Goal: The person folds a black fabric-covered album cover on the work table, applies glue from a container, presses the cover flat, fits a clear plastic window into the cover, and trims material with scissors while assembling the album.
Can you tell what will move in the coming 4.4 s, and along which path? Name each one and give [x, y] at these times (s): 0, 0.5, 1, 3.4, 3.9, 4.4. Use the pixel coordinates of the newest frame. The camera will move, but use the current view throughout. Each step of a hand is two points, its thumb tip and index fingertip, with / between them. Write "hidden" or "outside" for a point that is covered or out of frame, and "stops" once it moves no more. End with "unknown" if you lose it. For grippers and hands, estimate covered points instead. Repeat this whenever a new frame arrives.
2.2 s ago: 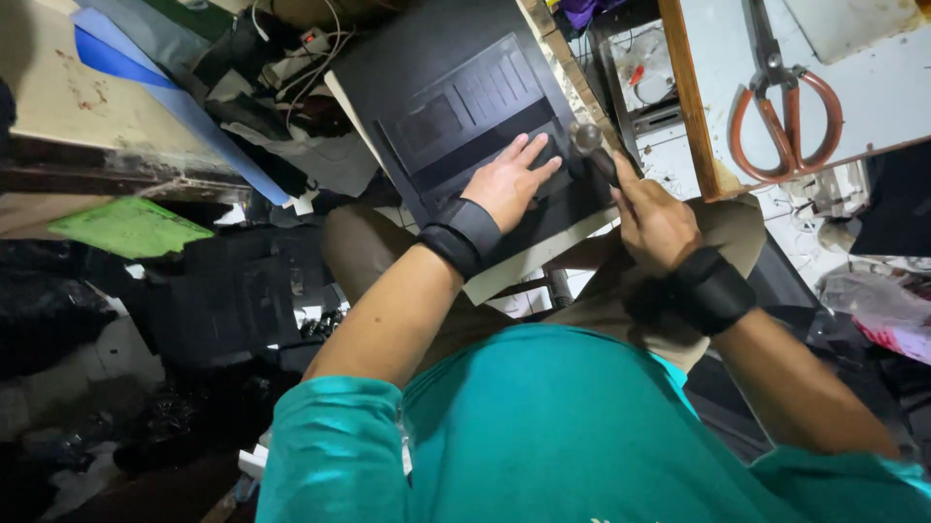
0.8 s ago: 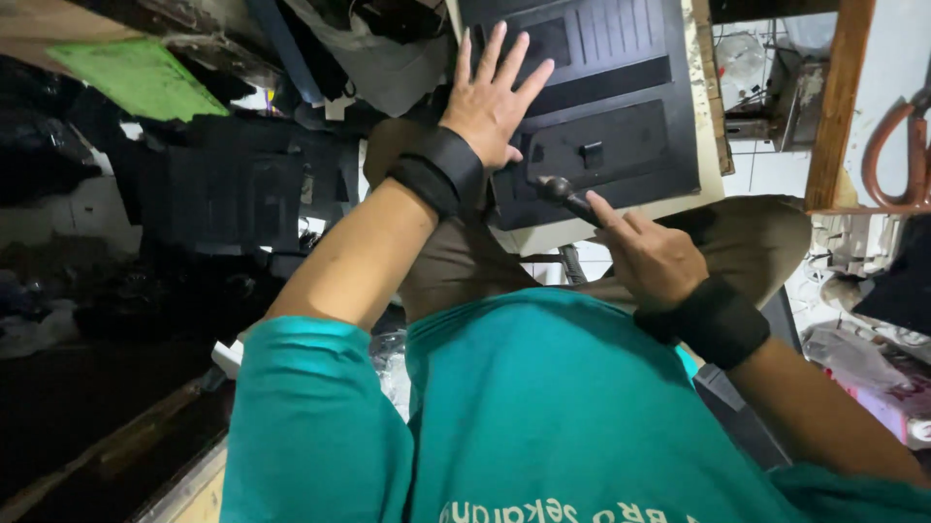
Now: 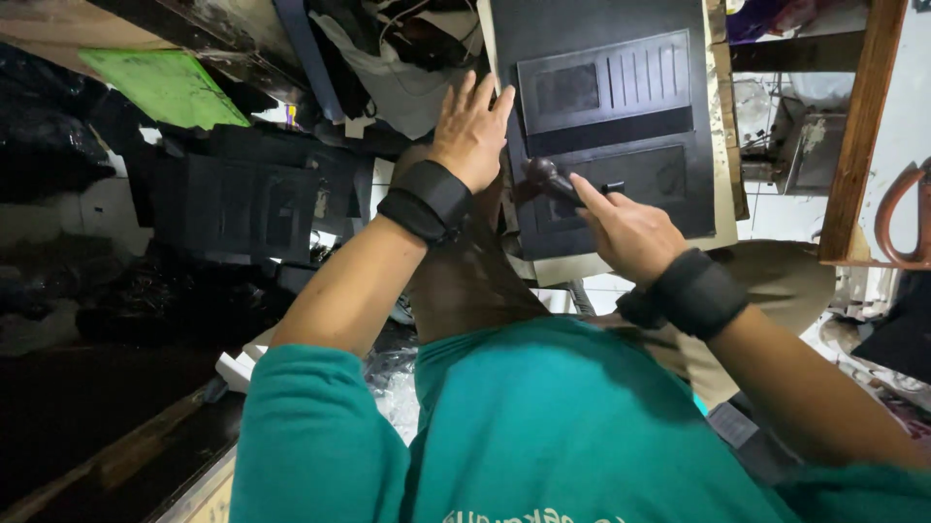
metal hammer with dark handle: [556, 180] [649, 152] outside hidden hidden hidden
black album cover with two panels and pen loop: [608, 102] [608, 102] [608, 107] [170, 291] [138, 218] [195, 258]
left hand: [493, 138]/[508, 90] [534, 153]/[521, 153] [603, 226]/[599, 223] outside [151, 249]/[160, 258] [318, 254]/[312, 267]
right hand: [584, 217]/[576, 176] [660, 195]/[656, 153] outside unknown

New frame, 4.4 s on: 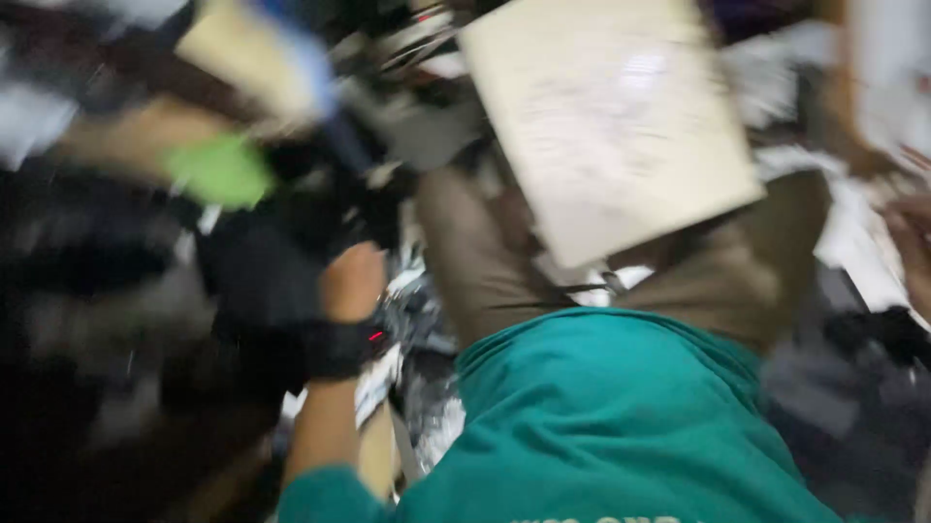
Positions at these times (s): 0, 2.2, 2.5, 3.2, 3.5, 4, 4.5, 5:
black album cover with card slots and fabric flap: hidden [837, 369] [910, 328] outside outside outside [635, 51] [638, 44]
right hand: [896, 216]/[887, 211] [843, 393]/[836, 398] [912, 383]/[887, 380] outside outside outside [842, 74]/[872, 25] [823, 81]/[871, 20]

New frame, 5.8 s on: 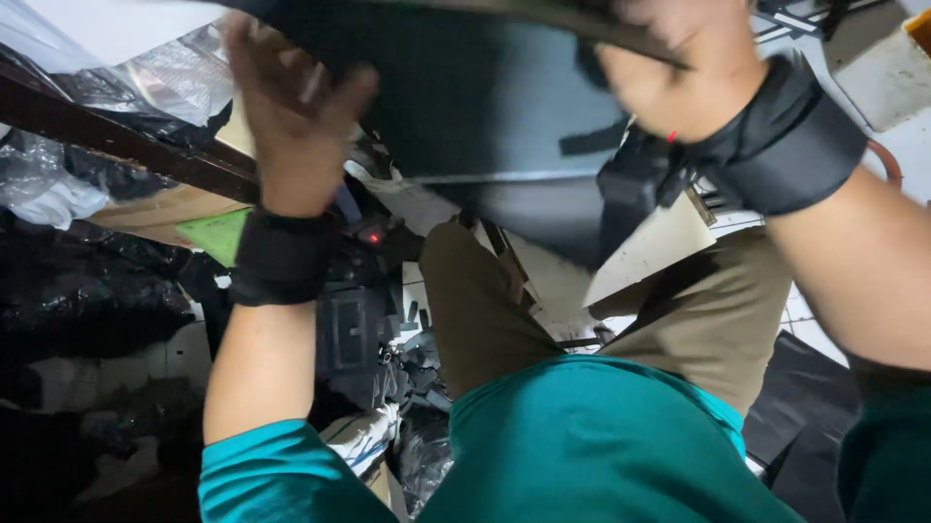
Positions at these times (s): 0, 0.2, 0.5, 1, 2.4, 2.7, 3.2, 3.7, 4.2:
red-handled scissors: [842, 121] [842, 121] [842, 121] [842, 121] [756, 264] [724, 263] [699, 252] [697, 247] [678, 252]
black album cover with card slots and fabric flap: [487, 94] [493, 114] [530, 185] [536, 197] [538, 196] [532, 199] [534, 204] stops
left hand: [363, 78]/[279, 12] [370, 120]/[362, 110] [471, 271]/[461, 268] [455, 264]/[466, 241] [619, 215]/[612, 209] [607, 210]/[605, 215] [604, 217]/[597, 221] [601, 211]/[592, 213] [514, 243]/[507, 240]
right hand: [606, 18]/[633, 58] [668, 37]/[633, 22] [640, 251]/[630, 243] [672, 269]/[646, 241] [729, 323]/[731, 273] [699, 322]/[704, 271] [684, 301]/[680, 260] [697, 301]/[691, 257] [685, 299]/[681, 258]

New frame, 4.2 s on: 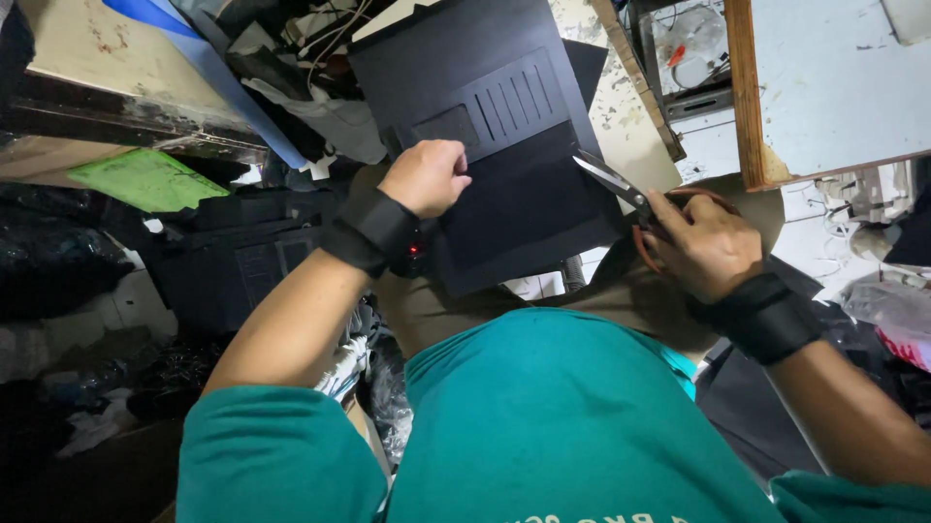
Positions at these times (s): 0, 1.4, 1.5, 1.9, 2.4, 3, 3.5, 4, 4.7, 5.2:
red-handled scissors: [637, 200] [653, 201] [658, 190] [579, 214] [516, 231] [515, 229] [506, 227] [512, 218] [510, 226] [513, 228]
black album cover with card slots and fabric flap: [487, 142] [487, 142] [487, 142] [498, 138] [510, 135] stops
left hand: [468, 179]/[459, 175] [486, 174]/[484, 161] [454, 177]/[446, 171] [432, 213]/[428, 208] [447, 213]/[445, 218] [441, 218]/[442, 222] [444, 209]/[441, 198] [448, 208]/[439, 204] [456, 214]/[447, 216] [448, 211]/[438, 214]
right hand: [652, 239]/[650, 193] [656, 237]/[661, 191] [664, 231]/[669, 177] [589, 251]/[586, 206] [534, 250]/[510, 218] [538, 251]/[513, 221] [525, 252]/[506, 219] [543, 233]/[519, 212] [533, 244]/[518, 219] [537, 243]/[518, 220]

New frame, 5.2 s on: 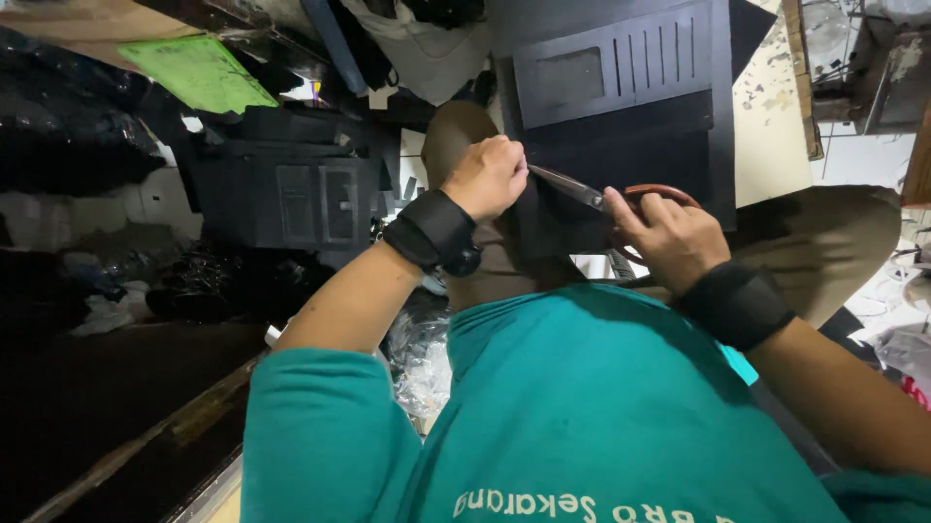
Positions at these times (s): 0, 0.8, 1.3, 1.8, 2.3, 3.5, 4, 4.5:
red-handled scissors: [602, 202] outside outside outside stops
black album cover with card slots and fabric flap: [614, 102] [597, 107] [584, 102] [582, 84] [564, 82] [616, 92] [612, 80] [612, 80]
left hand: [524, 171]/[513, 172] [551, 74]/[555, 16] [531, 69]/[524, 28] [523, 67]/[506, 51] [503, 111]/[489, 105] [570, 150]/[611, 104] [603, 158]/[649, 130] [633, 142]/[687, 150]
right hand: [623, 223]/[611, 195] outside outside [802, 208]/[821, 192] [674, 188]/[680, 158] outside unknown

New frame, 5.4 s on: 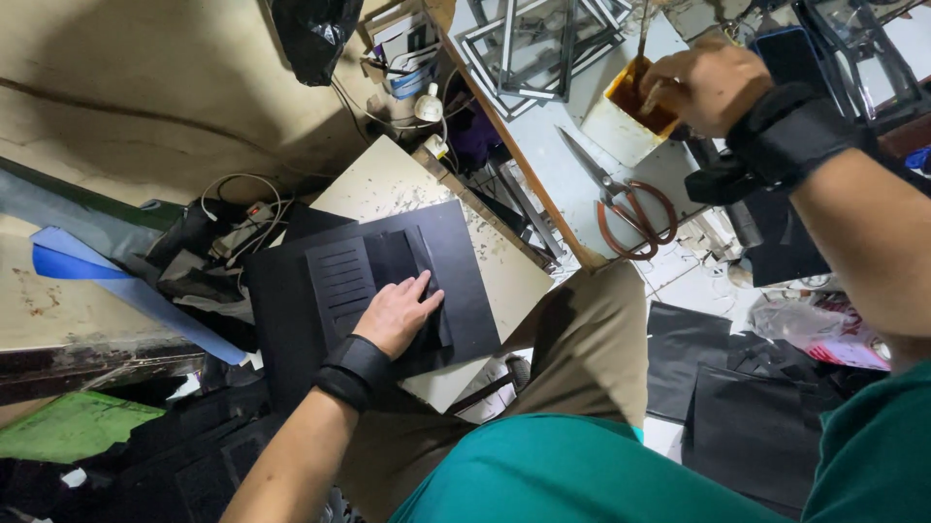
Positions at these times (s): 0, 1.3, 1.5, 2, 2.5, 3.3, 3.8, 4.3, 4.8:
small glue brush: [650, 96] [459, 223] [445, 215] [436, 215] [436, 221] [460, 317] [477, 330] [544, 283] [709, 204]
left hand: [417, 310]/[440, 293] [420, 300]/[436, 284] [417, 306]/[436, 287] [415, 309]/[433, 291] [415, 308]/[433, 291] [432, 326]/[444, 287] [407, 309]/[428, 259] [449, 317]/[435, 248] [454, 322]/[437, 242]
right hand: [657, 91]/[649, 83] [464, 215]/[458, 213] [449, 205]/[444, 203] [439, 205]/[438, 201] [439, 210]/[438, 212] [472, 316]/[458, 308] [490, 328]/[480, 324] [549, 286]/[553, 278] [719, 217]/[719, 200]

